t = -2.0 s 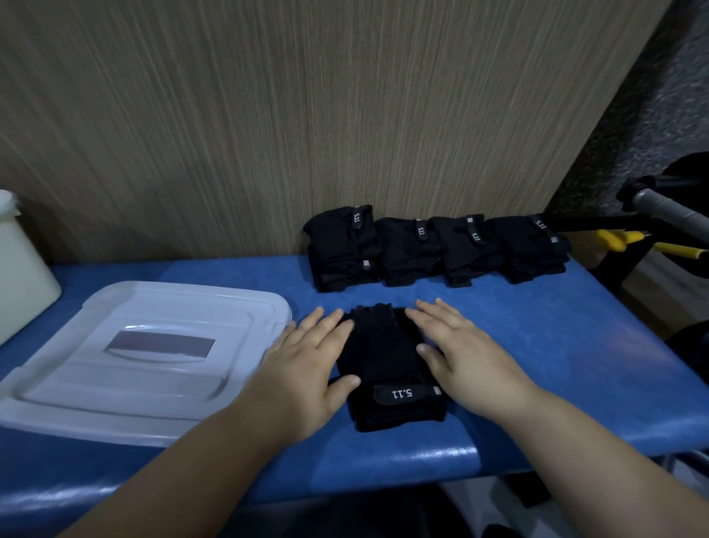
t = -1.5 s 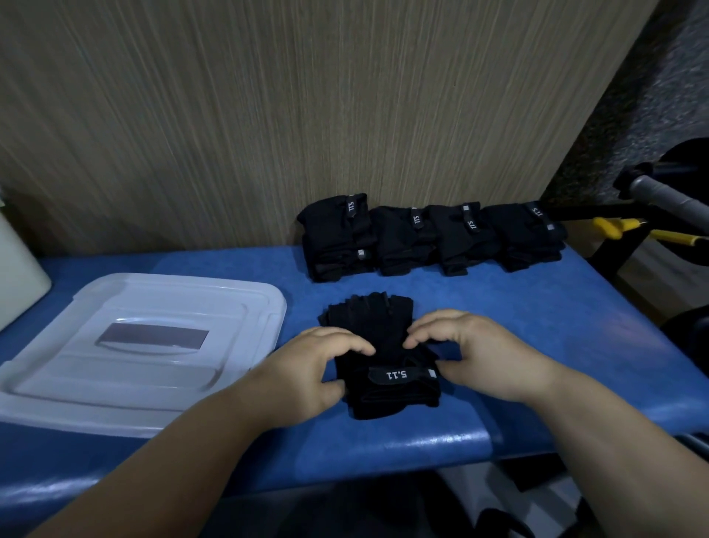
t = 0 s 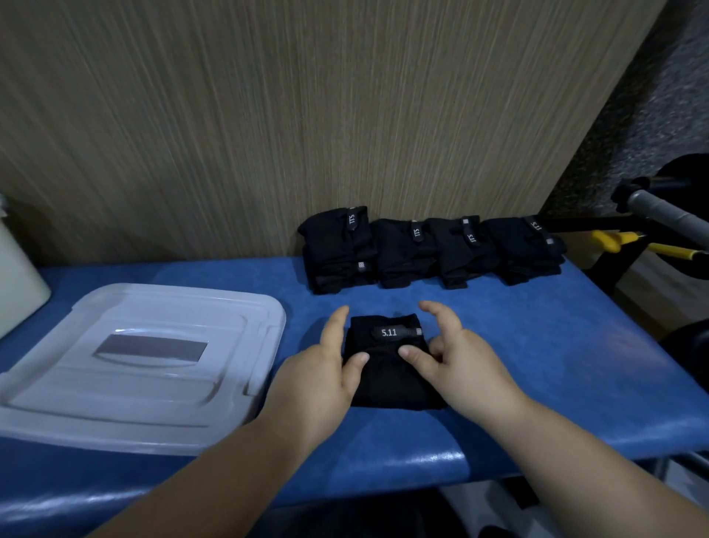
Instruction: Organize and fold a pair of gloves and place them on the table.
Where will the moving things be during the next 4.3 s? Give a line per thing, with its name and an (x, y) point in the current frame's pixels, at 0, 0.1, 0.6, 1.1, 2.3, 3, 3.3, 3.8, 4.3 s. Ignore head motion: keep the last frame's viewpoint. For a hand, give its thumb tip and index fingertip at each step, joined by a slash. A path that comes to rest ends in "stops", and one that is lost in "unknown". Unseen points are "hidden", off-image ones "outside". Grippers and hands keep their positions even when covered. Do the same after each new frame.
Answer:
black fingerless glove pair: (389, 362) (391, 363) (390, 367) (385, 372) (421, 234) (392, 224) (388, 229) (387, 240) (397, 227)
left hand: (363, 345)/(343, 293) (366, 344)/(350, 294) (396, 389)/(376, 322) (364, 353)/(332, 352) (400, 236)/(392, 233) (382, 233)/(372, 223) (381, 231)/(376, 208) (380, 239)/(371, 221) (384, 232)/(376, 206)
right hand: (402, 344)/(416, 300) (402, 347)/(419, 293) (399, 352)/(384, 314) (396, 357)/(425, 304) (430, 236)/(436, 232) (401, 226)/(424, 207) (398, 228)/(395, 202) (396, 237)/(401, 216) (408, 215)/(406, 205)

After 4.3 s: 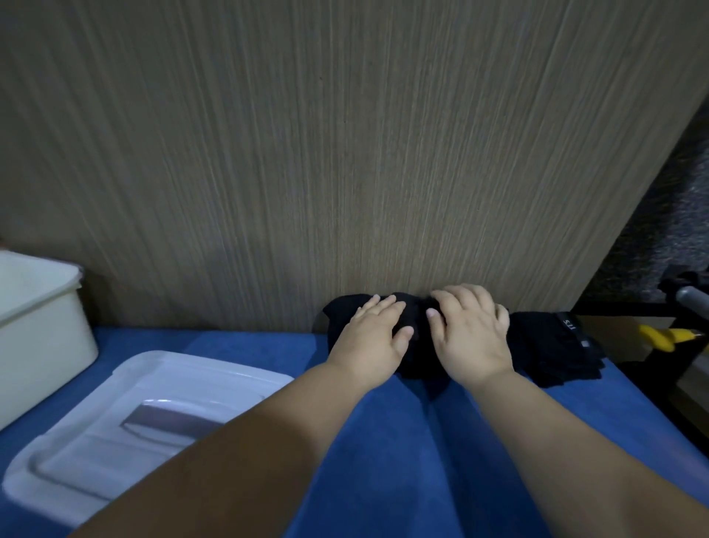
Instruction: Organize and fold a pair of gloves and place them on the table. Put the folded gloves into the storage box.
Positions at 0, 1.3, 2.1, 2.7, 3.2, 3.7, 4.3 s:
white plastic storage box: (39, 327) outside outside (154, 354) (167, 372) (135, 357) (124, 357)
left hand: (408, 324)/(402, 295) outside outside outside (14, 496)/outside (7, 474)/outside (9, 474)/outside
right hand: (432, 308)/(431, 296) outside (82, 366)/(100, 352) (277, 381)/(274, 365) (274, 420)/(281, 385) (233, 390)/(248, 345) (233, 385)/(259, 340)

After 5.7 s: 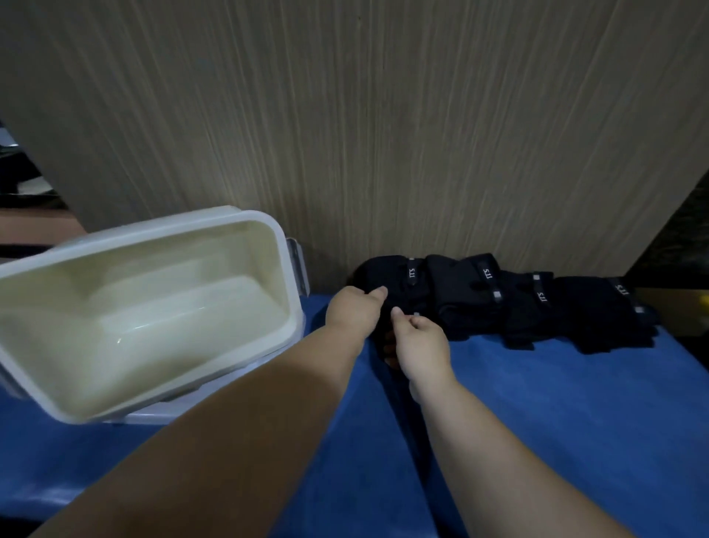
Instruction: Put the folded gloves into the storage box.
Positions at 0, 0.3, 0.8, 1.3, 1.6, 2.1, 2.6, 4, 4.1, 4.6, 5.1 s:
black fingerless glove pair: (385, 277) (381, 273) (318, 354) (246, 353) (226, 332) (225, 323) (229, 319) (224, 306) stops
black fingerless glove pair: (412, 304) (412, 304) (412, 304) (412, 304) (412, 304) (412, 304) (412, 304) (412, 304) (412, 304) (412, 304) (390, 295)
left hand: (384, 283)/(371, 297) (374, 272)/(372, 278) (289, 339)/(290, 336) (220, 338)/(220, 334) (188, 317)/(178, 321) (208, 333)/(212, 320) (215, 337)/(217, 308) (288, 347)/(287, 346) (317, 356)/(318, 353) (370, 310)/(359, 306) (387, 298)/(365, 294)
right hand: (396, 306)/(391, 329) (412, 291)/(390, 330) (330, 321)/(345, 315) (247, 340)/(255, 337) (232, 318)/(244, 316) (226, 318)/(234, 289) (229, 328)/(230, 303) (370, 357)/(359, 343) (386, 359)/(376, 341) (392, 351)/(394, 319) (397, 348)/(393, 326)

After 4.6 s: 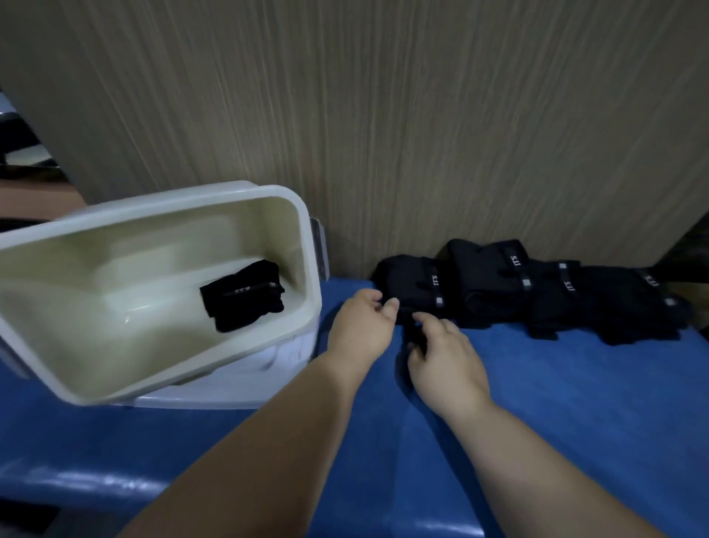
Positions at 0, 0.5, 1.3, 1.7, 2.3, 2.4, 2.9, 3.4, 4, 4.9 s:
black fingerless glove pair: (410, 281) (410, 280) (405, 297) (350, 380) (236, 337) (220, 333) (168, 310) (161, 306) (180, 310) (164, 312)
left hand: (392, 295)/(378, 290) (409, 283)/(383, 278) (384, 298)/(389, 289) (329, 367)/(348, 351) (211, 326)/(206, 320) (194, 320)/(190, 316) (128, 304)/(100, 289) (125, 308)/(117, 268) (156, 323)/(135, 276) (185, 317)/(198, 287)
right hand: (414, 338)/(416, 305) (421, 335)/(415, 312) (462, 299)/(434, 303) (368, 351)/(360, 335) (250, 320)/(258, 319) (235, 315)/(243, 314) (185, 285)/(204, 294) (172, 290)/(203, 287) (194, 293)/(218, 305) (219, 301)/(239, 275)

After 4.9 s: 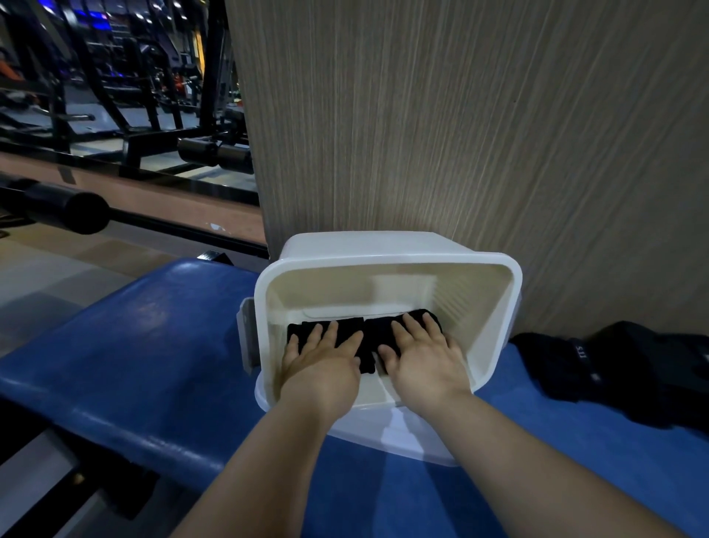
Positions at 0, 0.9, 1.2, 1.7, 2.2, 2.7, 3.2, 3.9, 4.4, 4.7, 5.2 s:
black fingerless glove pair: (329, 338) (313, 342) stops
black fingerless glove pair: (559, 366) (559, 366) (559, 366) (559, 366) (560, 366) (579, 430) (571, 471) (475, 420) (417, 339) (399, 322) (399, 328)
left hand: (353, 349)/(359, 320) (397, 347)/(393, 322) (460, 379)/(459, 386) (548, 400)/(530, 382) (555, 379)/(522, 387) (546, 404)/(539, 401) (538, 456)/(573, 447) (445, 380)/(444, 360) (396, 324)/(366, 300) (377, 310)/(347, 284) (378, 320)/(370, 294)
right hand: (385, 339)/(394, 315) (435, 385)/(431, 348) (532, 436)/(526, 405) (580, 433)/(578, 401) (588, 427)/(585, 388) (630, 427)/(627, 426) (605, 452)/(589, 392) (509, 411)/(475, 403) (428, 336)/(425, 332) (413, 304)/(415, 306) (410, 313)/(419, 326)

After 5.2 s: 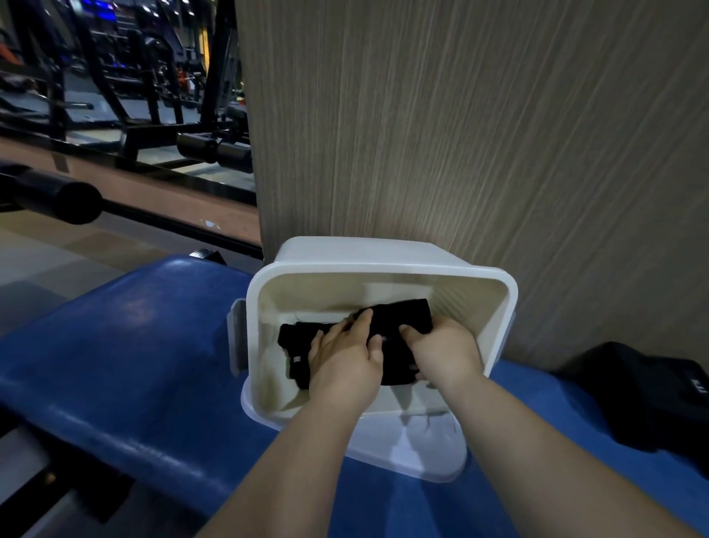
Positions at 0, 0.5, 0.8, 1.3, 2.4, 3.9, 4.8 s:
black fingerless glove pair: (658, 385) (658, 385) (658, 385) (658, 385) (658, 385) (705, 390) (537, 472)
left hand: (371, 329)/(364, 301) (377, 335)/(371, 306) (379, 334)/(373, 307) (380, 334)/(377, 313) (450, 383)/(436, 359) (689, 387)/(681, 387) (534, 437)/(523, 432)
right hand: (403, 323)/(412, 336) (409, 326)/(427, 308) (394, 334)/(399, 301) (403, 333)/(405, 309) (512, 421)/(496, 408) outside (566, 446)/(560, 437)

